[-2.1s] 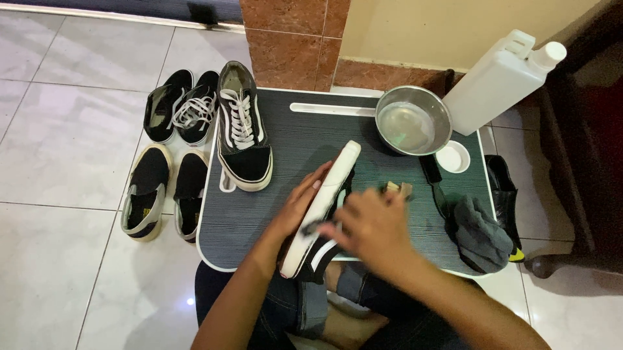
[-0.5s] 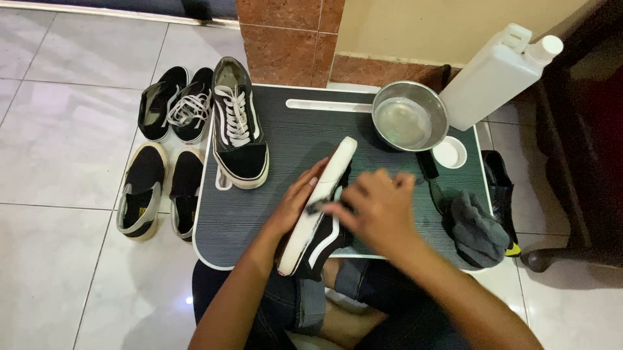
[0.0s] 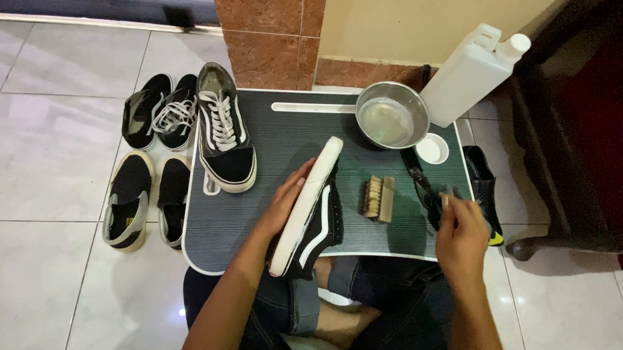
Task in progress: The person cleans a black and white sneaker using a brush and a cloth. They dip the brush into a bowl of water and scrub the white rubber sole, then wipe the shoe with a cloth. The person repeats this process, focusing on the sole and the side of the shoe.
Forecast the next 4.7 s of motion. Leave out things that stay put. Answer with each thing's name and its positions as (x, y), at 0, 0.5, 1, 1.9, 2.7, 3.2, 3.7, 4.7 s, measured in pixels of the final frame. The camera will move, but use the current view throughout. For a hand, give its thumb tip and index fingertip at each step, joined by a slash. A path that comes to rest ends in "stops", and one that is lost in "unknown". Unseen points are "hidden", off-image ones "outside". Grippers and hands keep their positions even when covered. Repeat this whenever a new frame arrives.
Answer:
black toothbrush: (433, 193) (414, 220) stops
gray cloth with yellow tag: (458, 211) (464, 215) (493, 208) (330, 131) (315, 174) (289, 250) (294, 279) (313, 164)
right hand: (447, 203)/(440, 196) (442, 215)/(461, 203) (481, 213)/(496, 215) (327, 125)/(329, 119) (319, 182)/(318, 164) (291, 283)/(280, 250) (315, 265)/(302, 249) (326, 170)/(315, 151)

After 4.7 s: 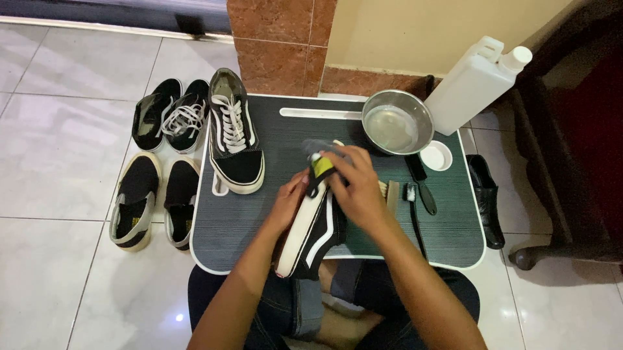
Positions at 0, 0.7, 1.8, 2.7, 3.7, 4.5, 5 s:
black and white sneaker without laces: (311, 216) (318, 208) (311, 208) (310, 205) (311, 205) (284, 196) (285, 198)
gray cloth with yellow tag: (322, 163) (291, 268) (297, 208) (311, 219) (311, 226) (477, 218) (465, 226)
left hand: (304, 177)/(314, 167) (306, 177)/(315, 163) (304, 180)/(317, 166) (303, 173)/(311, 160) (303, 174)/(310, 160) (290, 193)/(294, 165) (291, 187)/(292, 162)
right hand: (331, 173)/(321, 154) (298, 283)/(281, 271) (311, 229)/(293, 214) (313, 244)/(307, 221) (310, 257)/(304, 232) (482, 229)/(481, 209) (423, 239)/(436, 241)

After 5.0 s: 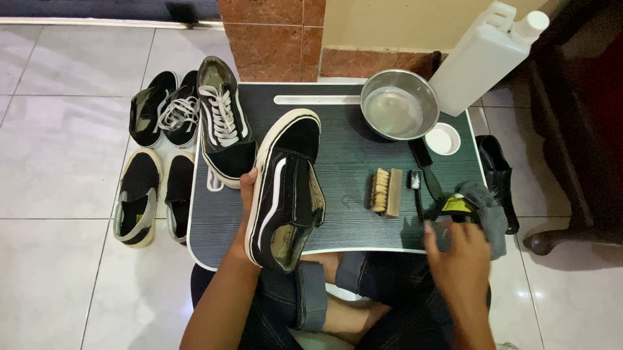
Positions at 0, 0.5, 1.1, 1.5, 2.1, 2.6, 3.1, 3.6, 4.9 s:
black and white sneaker without laces: (284, 190) (307, 190) (314, 192) (317, 188) (312, 187) stops
black toothbrush: (421, 207) (429, 203) (376, 202) (329, 199) (314, 216) (315, 211) (325, 177) (316, 205) (312, 220)
left hand: (289, 179)/(291, 152) (293, 184)/(295, 146) (305, 176)/(298, 144) (322, 167)/(312, 137) (314, 167)/(306, 136) (315, 167)/(308, 137) (313, 167)/(307, 137) (308, 158)/(306, 133) (308, 161)/(304, 134)
right hand: (429, 229)/(443, 230) (438, 230)/(441, 224) (389, 215)/(390, 204) (359, 197)/(352, 192) (315, 215)/(333, 210) (319, 207)/(338, 205) (331, 173)/(350, 171) (317, 202)/(335, 196) (314, 217)/(332, 210)

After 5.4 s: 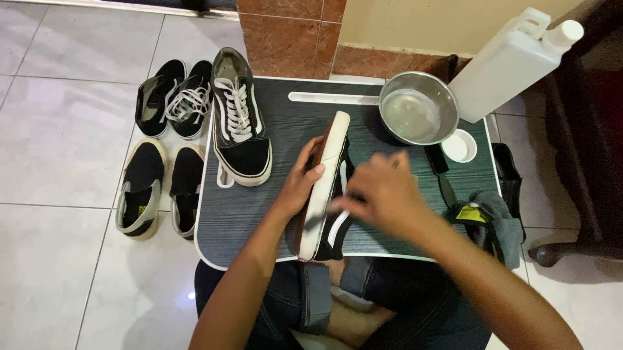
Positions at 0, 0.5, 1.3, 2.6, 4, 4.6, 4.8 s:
black toothbrush: (336, 208) (343, 187) (335, 226) (330, 223) (337, 210) (332, 230) (357, 172)
right hand: (333, 202)/(351, 197) (345, 184)/(362, 180) (337, 222)/(352, 214) (327, 219)/(347, 210) (335, 206)/(353, 200) (332, 226)/(348, 215) (360, 168)/(378, 164)

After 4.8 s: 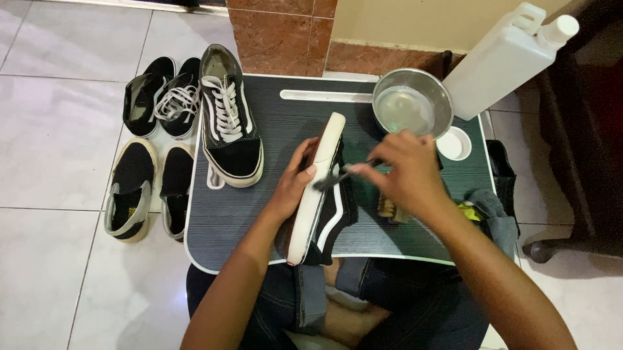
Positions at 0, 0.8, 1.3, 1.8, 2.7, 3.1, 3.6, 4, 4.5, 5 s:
black toothbrush: (349, 172) (442, 232) (420, 289) stops
gray cloth with yellow tag: (490, 219) (490, 219) (482, 227) (475, 196) (285, 232) (313, 203) (315, 191) (301, 252) (326, 211) (307, 231)
left hand: (316, 165)/(315, 137) (313, 165)/(315, 136) (316, 166)/(317, 138) (316, 166)/(315, 134) (304, 153)/(313, 135) (311, 163)/(313, 135) (306, 152)/(312, 132) stops
right hand: (353, 168)/(371, 163) (424, 214)/(427, 196) (459, 243)/(498, 213) (472, 205)/(487, 186) (302, 250)/(282, 238) (335, 218)/(320, 193) (329, 221)/(313, 194) (323, 282)/(297, 260) (347, 239)/(332, 207) (322, 262)/(308, 236)

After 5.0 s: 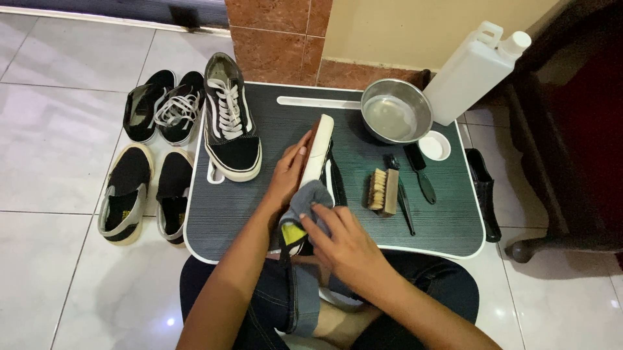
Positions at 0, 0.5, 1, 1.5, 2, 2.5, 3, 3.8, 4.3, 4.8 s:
gray cloth with yellow tag: (304, 213) (302, 239) (344, 182) (315, 161) (296, 248) (331, 133) (312, 195) (317, 144) (299, 222) (324, 131)
right hand: (318, 244)/(305, 218) (318, 274)/(300, 249) (356, 195)/(344, 168) (327, 187)/(317, 164) (310, 281)/(295, 260) (341, 150)/(331, 125) (320, 227)/(306, 205) (327, 167)/(317, 143) (311, 256)/(294, 235) (329, 146)/(320, 128)

